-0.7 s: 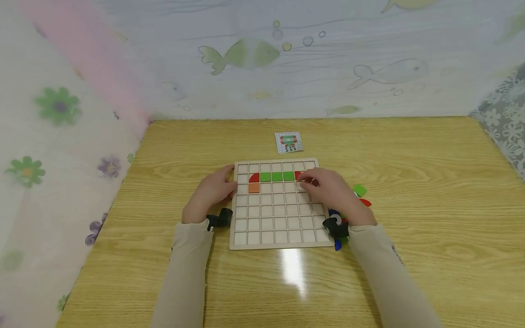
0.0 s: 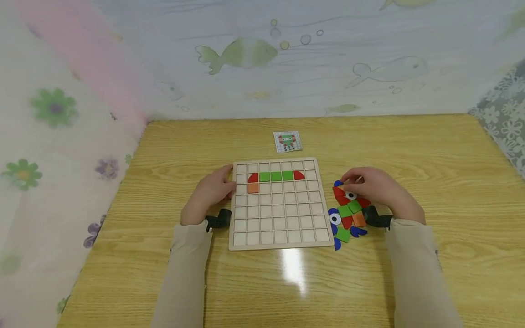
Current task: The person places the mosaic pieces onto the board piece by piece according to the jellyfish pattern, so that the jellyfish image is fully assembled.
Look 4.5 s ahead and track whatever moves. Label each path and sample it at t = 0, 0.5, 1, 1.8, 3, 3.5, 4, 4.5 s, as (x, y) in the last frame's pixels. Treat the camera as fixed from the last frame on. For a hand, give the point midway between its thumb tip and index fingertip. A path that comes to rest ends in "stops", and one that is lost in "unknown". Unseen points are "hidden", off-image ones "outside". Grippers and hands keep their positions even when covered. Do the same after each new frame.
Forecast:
round eye piece: (351, 195) (350, 194) (350, 194) (323, 183) (275, 182) (265, 186) stops
right hand: (340, 186) (346, 194) (345, 193) (319, 181) (273, 181) (264, 184) (265, 185) (269, 180)

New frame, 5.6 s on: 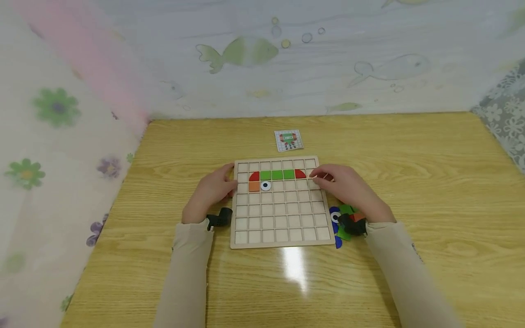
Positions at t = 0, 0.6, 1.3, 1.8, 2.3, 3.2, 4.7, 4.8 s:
round eye piece: (336, 218) (336, 218) (336, 217) (335, 215) (332, 208) (311, 190) (290, 185) (290, 185)
right hand: (310, 180) (328, 203) (333, 218) (331, 217) (327, 209) (308, 189) (288, 181) (287, 182)

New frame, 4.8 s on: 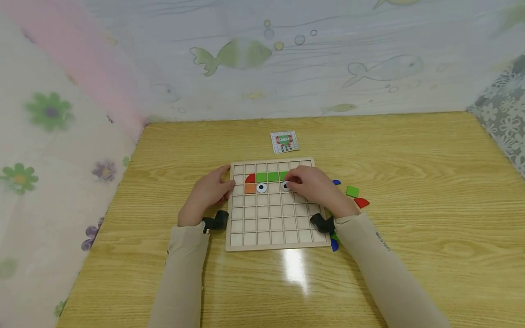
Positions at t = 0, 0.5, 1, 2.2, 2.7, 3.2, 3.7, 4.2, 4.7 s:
orange square tile: hidden hidden hidden (356, 217) (356, 217) (356, 217) (355, 214) (356, 213) (339, 199)
right hand: (283, 184) (284, 184) (293, 179) (334, 180) (341, 202) (354, 220) (354, 215) (351, 215) (331, 199)

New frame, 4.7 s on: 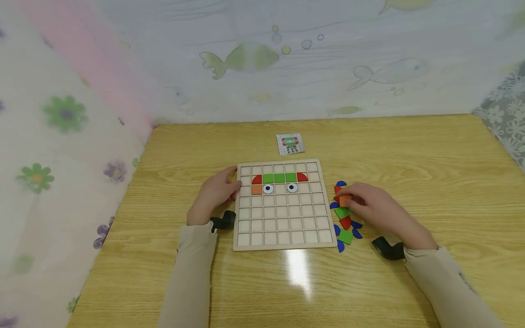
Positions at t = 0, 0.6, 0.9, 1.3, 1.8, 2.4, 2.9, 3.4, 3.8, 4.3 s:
orange square tile: (345, 200) (317, 192) (309, 186) (304, 186) stops
right hand: (337, 200) (312, 191) (304, 184) (302, 184) (301, 186) (310, 181) (331, 182) (336, 189) stops

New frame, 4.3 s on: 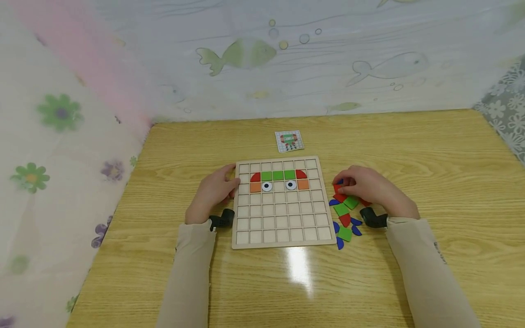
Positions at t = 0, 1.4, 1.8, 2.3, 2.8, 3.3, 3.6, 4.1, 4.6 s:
red quarter-circle tile: (338, 188) (307, 180) (290, 181) (271, 183) (255, 195) stops
right hand: (334, 188) (304, 179) (288, 182) (269, 183) (254, 194) (254, 198) (252, 199) (253, 197) (255, 194)

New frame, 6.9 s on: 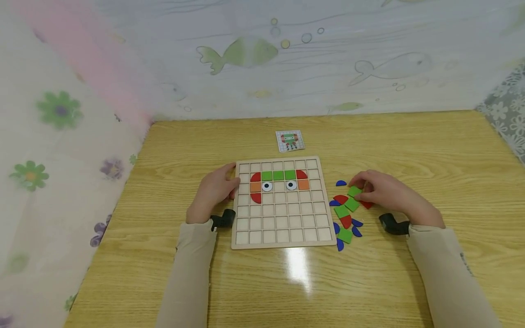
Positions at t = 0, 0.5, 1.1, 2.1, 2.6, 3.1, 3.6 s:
green square tile: (354, 191) (347, 191) (303, 190) (268, 196) stops
right hand: (350, 192) (340, 185) (299, 186) (267, 193) (266, 194) (295, 192) (325, 193)

